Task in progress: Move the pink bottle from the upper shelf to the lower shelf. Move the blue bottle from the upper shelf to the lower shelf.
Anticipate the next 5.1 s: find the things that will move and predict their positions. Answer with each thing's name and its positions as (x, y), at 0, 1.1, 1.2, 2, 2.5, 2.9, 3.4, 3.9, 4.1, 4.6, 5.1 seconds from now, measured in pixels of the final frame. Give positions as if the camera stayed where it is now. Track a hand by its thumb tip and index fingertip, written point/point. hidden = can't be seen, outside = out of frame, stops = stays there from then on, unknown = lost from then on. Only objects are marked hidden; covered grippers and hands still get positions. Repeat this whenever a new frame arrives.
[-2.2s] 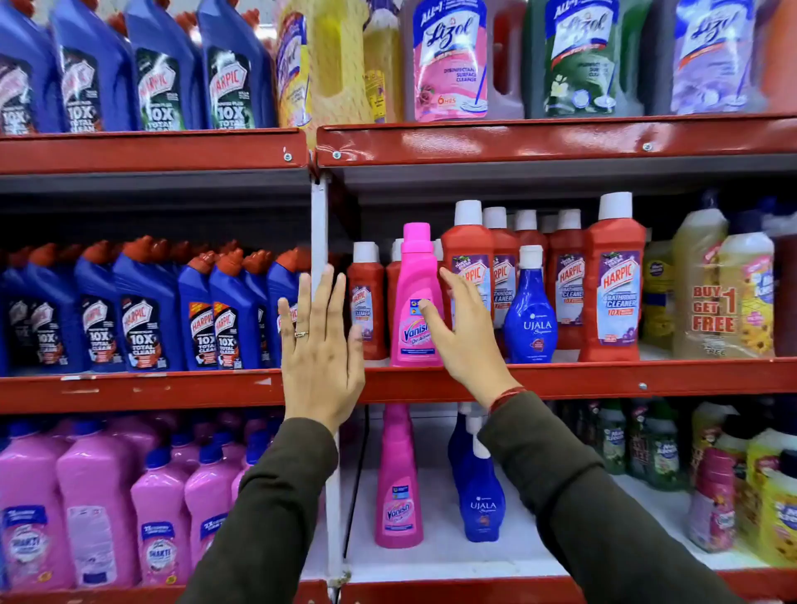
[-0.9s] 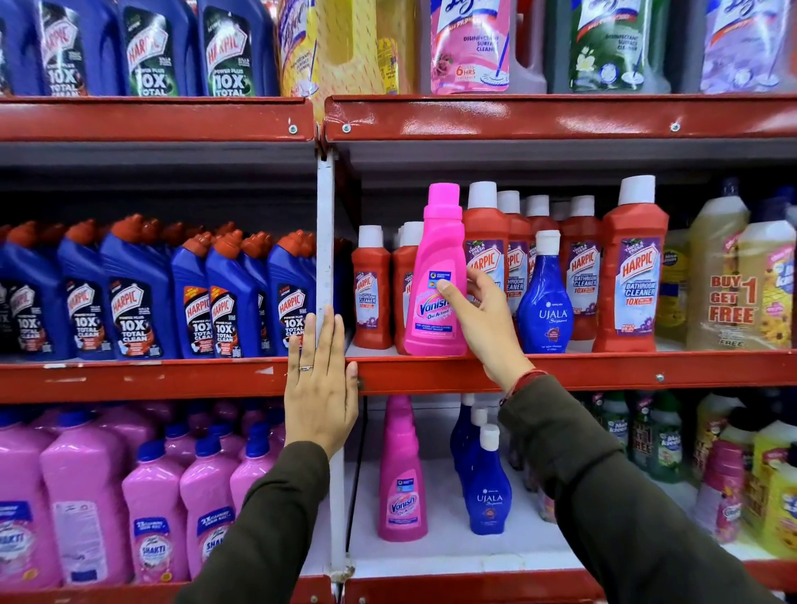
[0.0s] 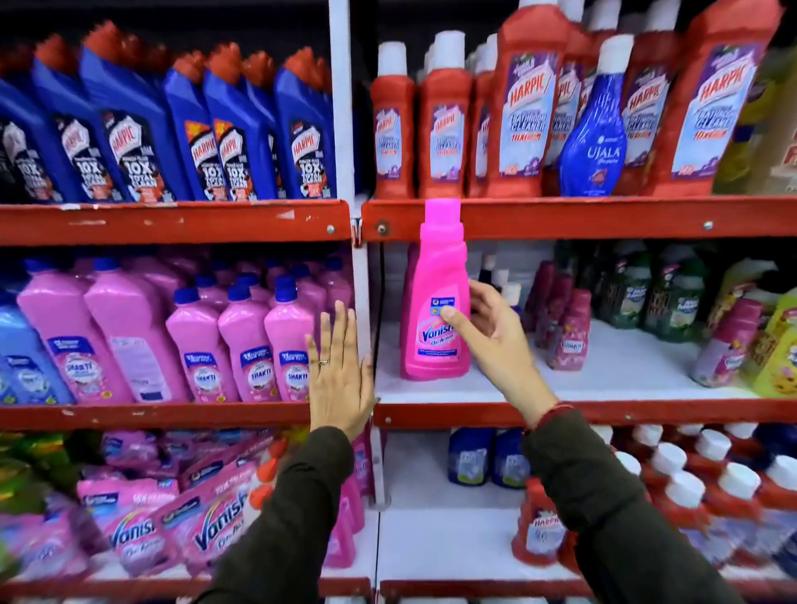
pink Vanish bottle: (440, 299) (421, 345) (422, 344) (444, 346) stops
blue Ujala bottle: (596, 135) (596, 135) (596, 135) (596, 135) (596, 135) (599, 132) (631, 105) (608, 235) (570, 289) (532, 349) (521, 355)
left hand: (362, 354)/(344, 312) (384, 388)/(361, 350) (384, 387)/(362, 350) (444, 257)/(419, 205) (474, 198)/(455, 150) (471, 198)/(454, 151) (472, 199)/(454, 151) (471, 243)/(450, 192) (465, 300)/(441, 254) (449, 386)/(425, 348) (447, 386)/(426, 348)
right hand: (447, 310)/(453, 287) (426, 357)/(433, 333) (427, 358)/(434, 333) (571, 229)/(590, 200) (609, 141)/(639, 100) (606, 150)/(612, 116) (642, 108)/(653, 75) (616, 247)/(624, 208) (581, 303)/(583, 267) (538, 361)/(543, 335) (527, 363)/(530, 336)

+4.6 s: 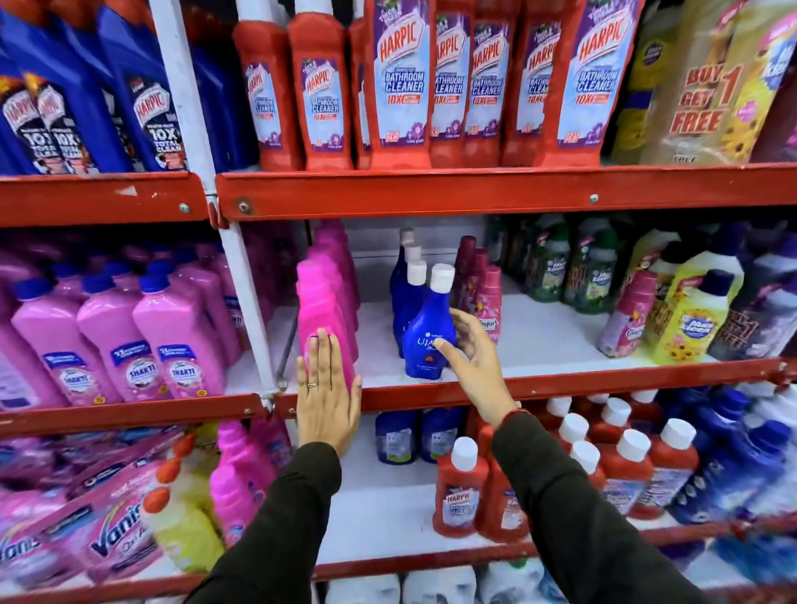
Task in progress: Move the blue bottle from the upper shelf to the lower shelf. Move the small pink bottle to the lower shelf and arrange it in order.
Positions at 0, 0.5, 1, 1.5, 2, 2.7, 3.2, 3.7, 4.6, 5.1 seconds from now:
small pink Comfort bottle: (628, 315) (628, 315) (628, 315) (628, 315) (635, 312) (533, 305) (495, 331) stops
left hand: (350, 373)/(323, 335) (351, 372)/(324, 334) (372, 375)/(345, 336) (442, 367)/(420, 327) (444, 369)/(424, 331) (446, 368)/(424, 328) (445, 368)/(424, 330) (468, 378)/(451, 334) (488, 333)/(487, 332) (399, 346)/(391, 325)
right hand: (437, 343)/(443, 316) (430, 345)/(433, 317) (431, 346)/(441, 315) (571, 321)/(594, 303) (618, 320)/(645, 308) (522, 306)/(550, 293) (481, 329)/(510, 318) (484, 332)/(513, 313) (525, 322)/(491, 328) (479, 331)/(462, 319)

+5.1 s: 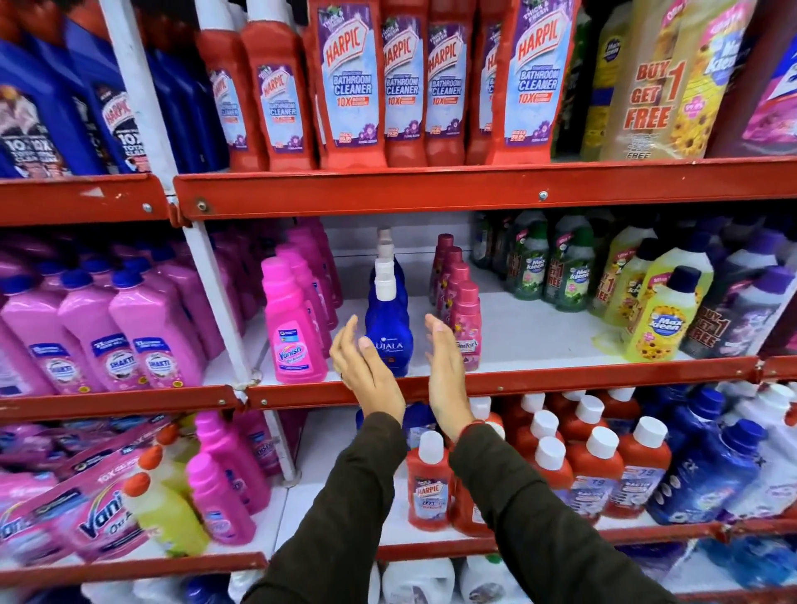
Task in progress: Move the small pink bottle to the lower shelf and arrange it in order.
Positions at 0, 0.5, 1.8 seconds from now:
left hand: (358, 340)/(354, 320) (366, 335)/(370, 332) (269, 336)/(291, 334)
right hand: (435, 327)/(424, 315) (414, 327)/(388, 330) (317, 336)/(308, 340)

